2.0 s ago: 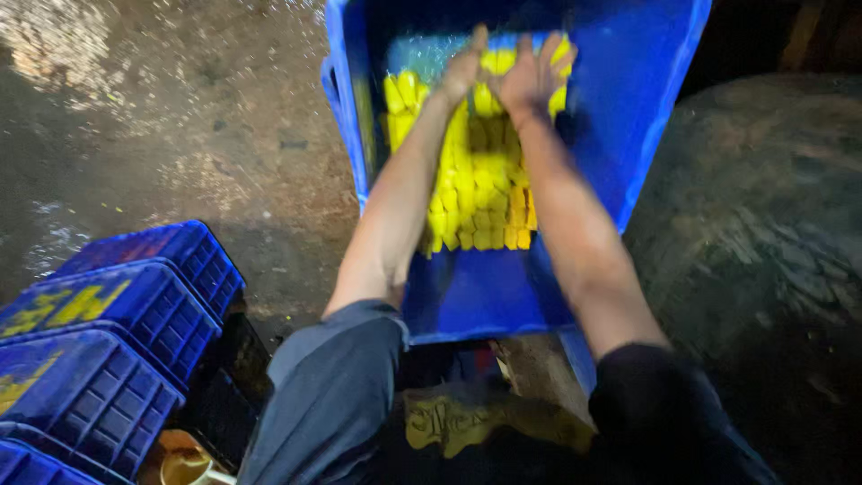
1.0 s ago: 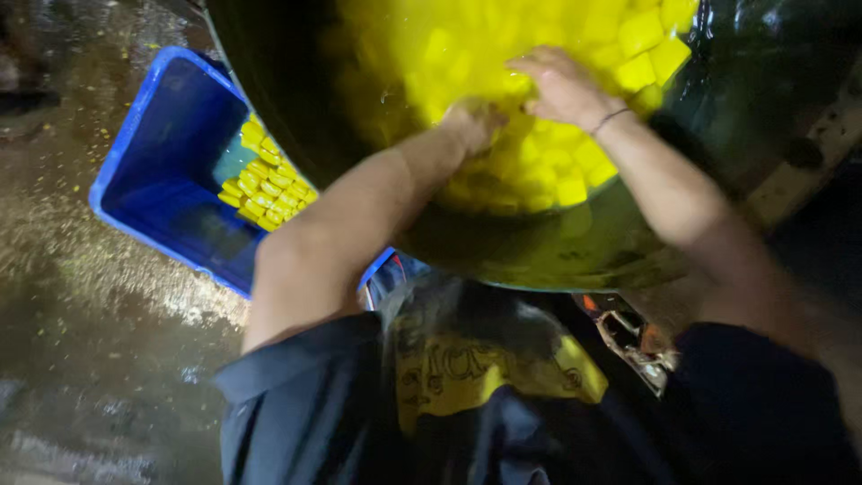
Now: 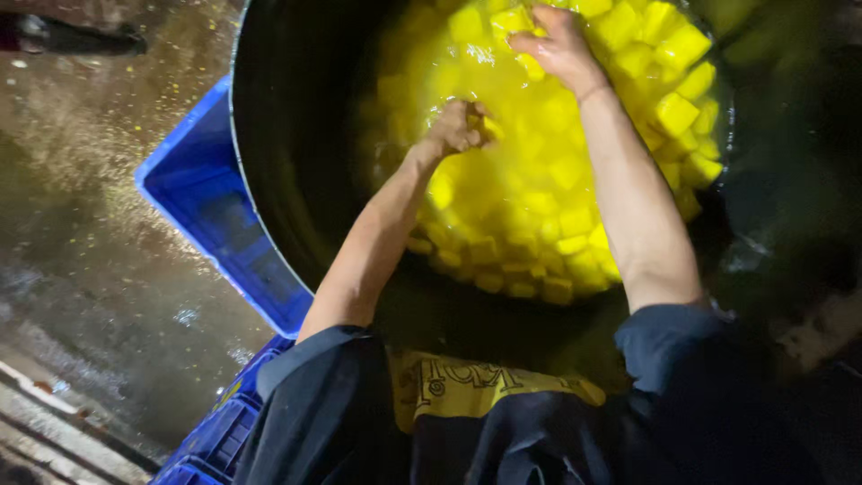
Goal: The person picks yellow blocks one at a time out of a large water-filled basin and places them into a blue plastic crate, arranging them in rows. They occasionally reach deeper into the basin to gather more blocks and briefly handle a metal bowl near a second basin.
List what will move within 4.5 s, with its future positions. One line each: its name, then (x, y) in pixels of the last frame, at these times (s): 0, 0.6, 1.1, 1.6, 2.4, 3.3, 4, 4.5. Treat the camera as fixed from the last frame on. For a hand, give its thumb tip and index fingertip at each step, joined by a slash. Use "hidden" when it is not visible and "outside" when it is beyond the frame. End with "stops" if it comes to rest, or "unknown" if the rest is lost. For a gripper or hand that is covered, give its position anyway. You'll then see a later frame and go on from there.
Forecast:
handful of yellow blocks: (488, 128) (542, 94) hidden hidden (293, 200) hidden hidden hidden
handful of yellow blocks: hidden hidden hidden (310, 245) (245, 155) hidden hidden hidden
left hand: (489, 132)/(500, 112) (522, 48)/(539, 43) unknown
right hand: (486, 27)/(503, 9) (526, 89)/(545, 67) (556, 158)/(546, 127) (312, 262)/(301, 223) (231, 164)/(247, 141) (402, 283)/(404, 246) (525, 145)/(527, 118) (466, 37)/(462, 21)

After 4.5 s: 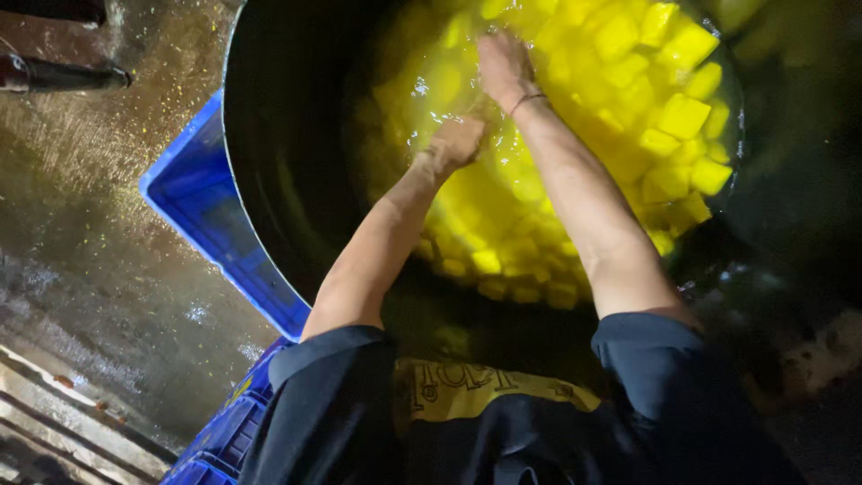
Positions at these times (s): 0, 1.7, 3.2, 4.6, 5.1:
right hand: (471, 42)/(467, 26) (303, 271)/(294, 222) (288, 302)/(285, 264) (483, 34)/(503, 8) (514, 84)/(535, 68)

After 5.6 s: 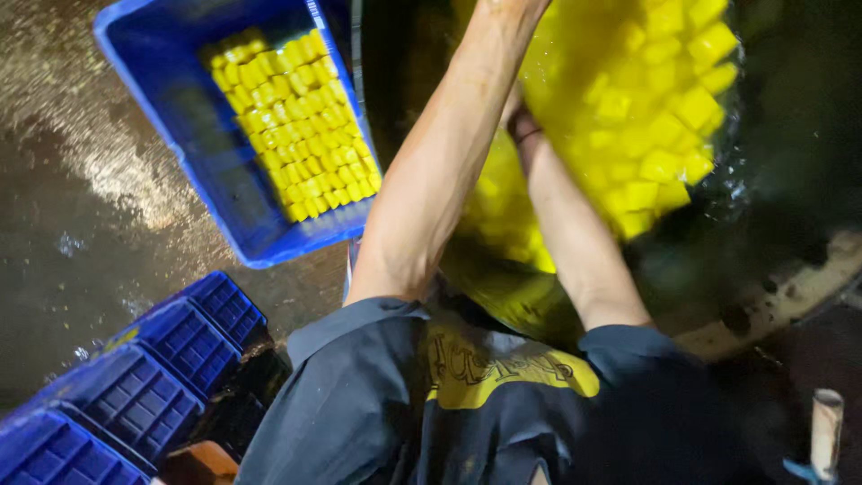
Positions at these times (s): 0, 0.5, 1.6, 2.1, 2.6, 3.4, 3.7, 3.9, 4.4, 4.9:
metal bowl: hidden hidden hidden hidden (558, 316) (593, 307) (570, 340) (511, 332) (407, 202) (354, 152)
handful of yellow blocks: (480, 56) (361, 39) (321, 169) hidden hidden hidden hidden hidden hidden hidden
handful of yellow blocks: hidden (405, 107) (299, 22) hidden hidden hidden hidden hidden hidden hidden
right hand: (487, 36)/(496, 20) (400, 132)/(401, 71) (275, 32)/outside (513, 305)/(530, 304) (591, 329)/(587, 338) (571, 324)/(563, 320) (534, 384)/(532, 372) (485, 381)/(485, 369) (430, 252)/(439, 229) (387, 185)/(400, 137)

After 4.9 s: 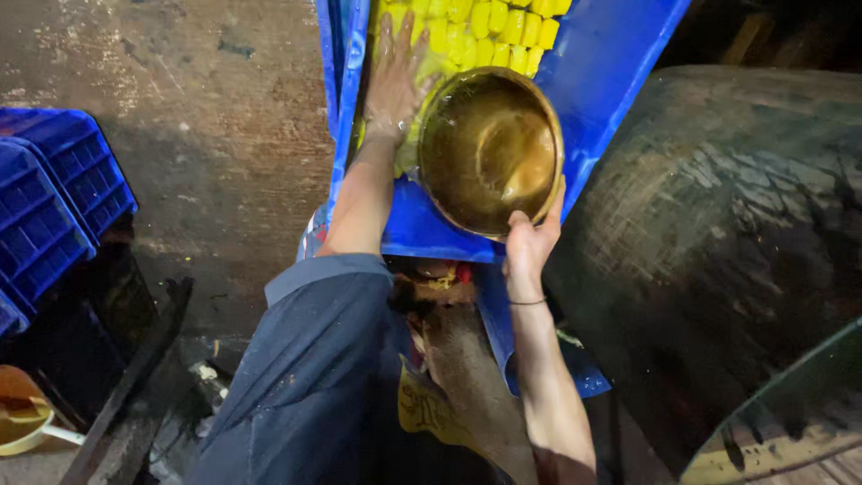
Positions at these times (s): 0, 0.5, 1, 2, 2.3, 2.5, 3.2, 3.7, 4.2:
metal bowl: (490, 152) (529, 161) (496, 319) hidden hidden hidden hidden hidden hidden
left hand: (441, 71)/(431, 16) (440, 91)/(425, 22) (348, 103)/(313, 71) (590, 144)/(585, 71) unknown
right hand: (515, 216)/(560, 177) (505, 237)/(581, 223) (514, 357)/(523, 338) (647, 479)/(643, 461) (672, 329)/(691, 314) (611, 273)/(628, 256) (724, 258)/(724, 245) (859, 285)/(856, 277) (669, 305)/(684, 293)

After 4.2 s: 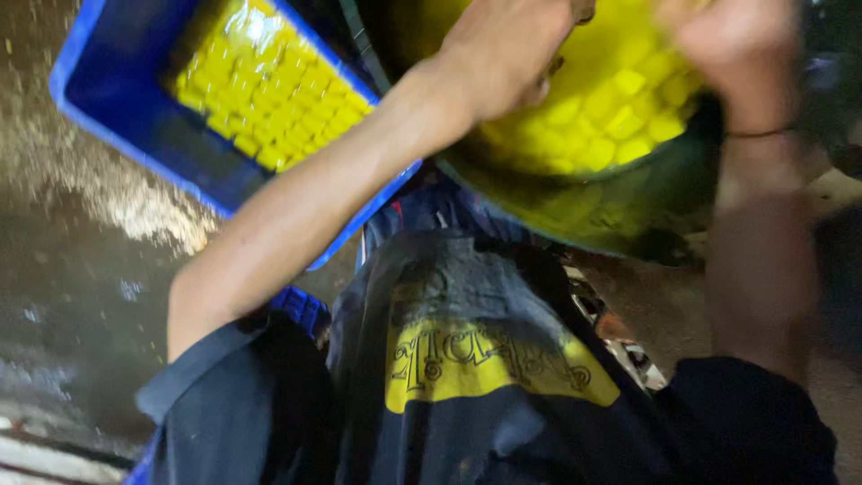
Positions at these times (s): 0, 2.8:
left hand: (536, 80)/(572, 31) (256, 5)/outside
right hand: (654, 49)/(669, 18) (403, 127)/(379, 43)

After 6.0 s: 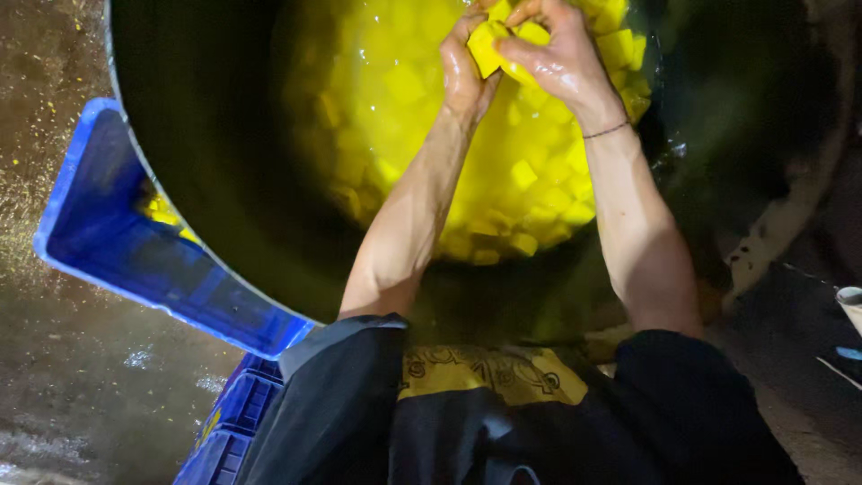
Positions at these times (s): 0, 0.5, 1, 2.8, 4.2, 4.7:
handful of yellow blocks: (501, 47) (375, 114) (248, 182) hidden hidden hidden
right hand: (492, 45)/(504, 16) (488, 79)/(491, 29) (371, 258)/(349, 218) (484, 170)/(497, 137) (477, 55)/(483, 33) unknown

